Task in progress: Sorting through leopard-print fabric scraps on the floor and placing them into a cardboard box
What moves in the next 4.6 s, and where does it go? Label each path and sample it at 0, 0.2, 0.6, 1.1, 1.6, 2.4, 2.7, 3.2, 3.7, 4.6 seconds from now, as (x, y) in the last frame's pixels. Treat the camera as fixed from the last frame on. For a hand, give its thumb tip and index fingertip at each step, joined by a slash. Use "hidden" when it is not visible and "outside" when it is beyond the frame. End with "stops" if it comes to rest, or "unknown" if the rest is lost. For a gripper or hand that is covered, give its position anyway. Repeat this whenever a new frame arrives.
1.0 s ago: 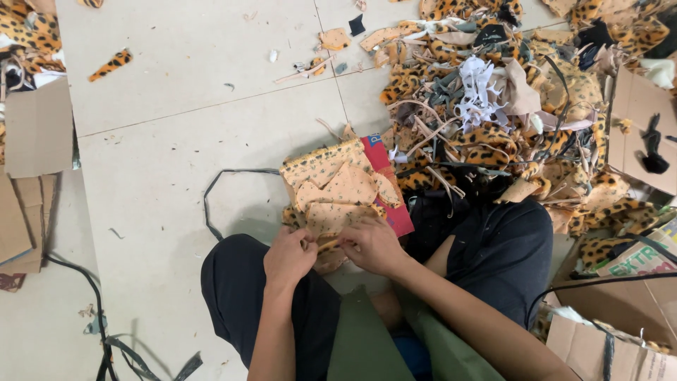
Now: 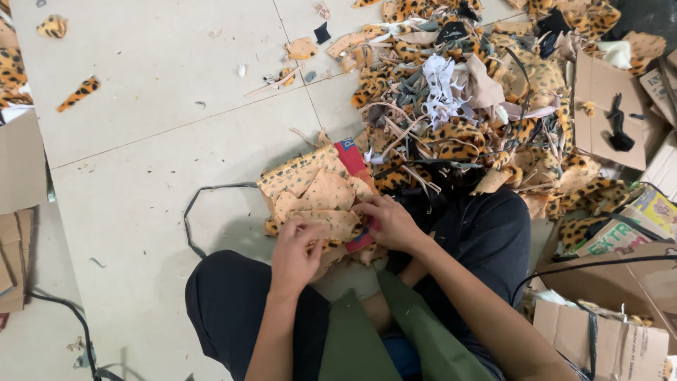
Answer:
curved leopard fabric scrap with narrow tail: (458, 139) (458, 139) (458, 139) (458, 139) (458, 139) (458, 139) (458, 139) (465, 141) (413, 146) (408, 181)
left hand: (319, 237)/(321, 228) (320, 236)/(323, 218) (320, 234)/(322, 218) (319, 234)/(322, 218) (330, 229)/(320, 218) (321, 230)/(309, 211) (336, 221)/(335, 216) (460, 135)/(450, 143) (398, 127)/(397, 136) (414, 178)/(413, 180)
right hand: (372, 228)/(353, 209) (366, 229)/(362, 217) (362, 222)/(363, 224) (376, 212)/(375, 209) (381, 223)/(375, 217) (339, 227)/(337, 207) (419, 167)/(417, 157) (469, 153)/(471, 148) (458, 162)/(441, 177) (404, 207)/(402, 189)

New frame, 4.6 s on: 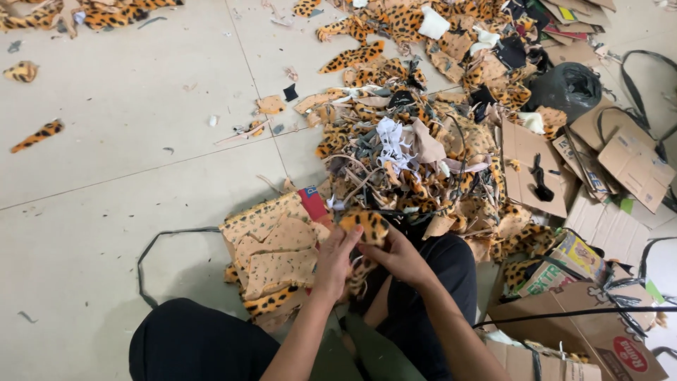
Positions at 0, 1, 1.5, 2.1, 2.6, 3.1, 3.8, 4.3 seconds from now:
curved leopard fabric scrap with narrow tail: (363, 226) (300, 256) (300, 247) (316, 232) (312, 225) stops
left hand: (366, 225)/(367, 226) (271, 236)/(267, 223) (281, 237)/(277, 225) (307, 199)/(301, 192) (305, 187)/(302, 186) (297, 193)/(293, 188) (296, 274)/(293, 268) (336, 279)/(333, 274)
right hand: (360, 252)/(358, 234) (321, 282)/(336, 265) (349, 264)/(345, 259) (344, 259)/(336, 268) (344, 257)/(348, 248) (346, 263)/(356, 249) (353, 264)/(360, 257) (349, 279)/(346, 262)

